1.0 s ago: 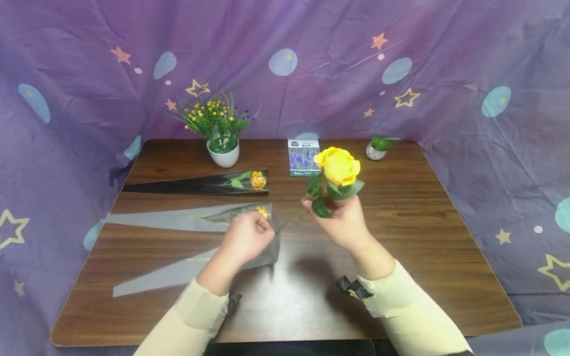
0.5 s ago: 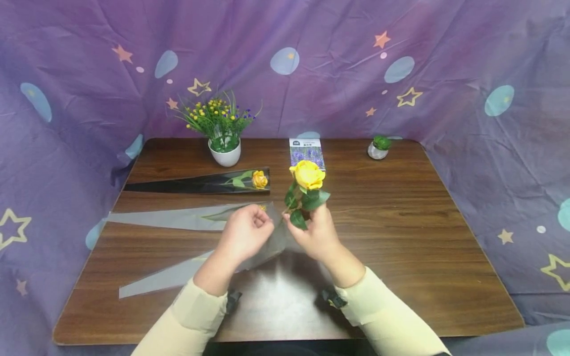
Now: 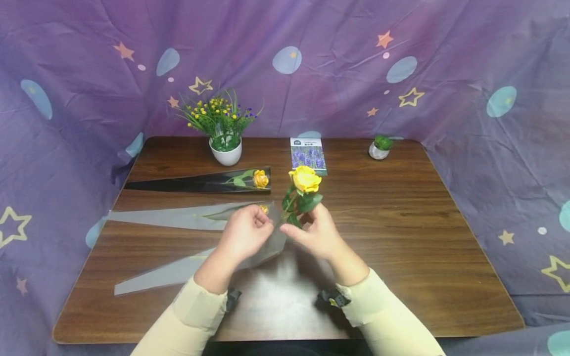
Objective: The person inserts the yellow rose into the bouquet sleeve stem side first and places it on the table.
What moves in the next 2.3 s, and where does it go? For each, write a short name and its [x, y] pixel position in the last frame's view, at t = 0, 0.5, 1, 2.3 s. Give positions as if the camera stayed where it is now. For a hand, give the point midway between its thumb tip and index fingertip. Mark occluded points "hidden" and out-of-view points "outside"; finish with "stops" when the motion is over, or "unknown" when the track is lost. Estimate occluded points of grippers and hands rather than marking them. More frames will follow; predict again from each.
yellow rose with green stem: [300, 196] [300, 199] [305, 203] [273, 219]
left hand: [279, 223] [279, 225] [278, 227] [272, 213]
right hand: [294, 208] [313, 188] [316, 192] [296, 212]

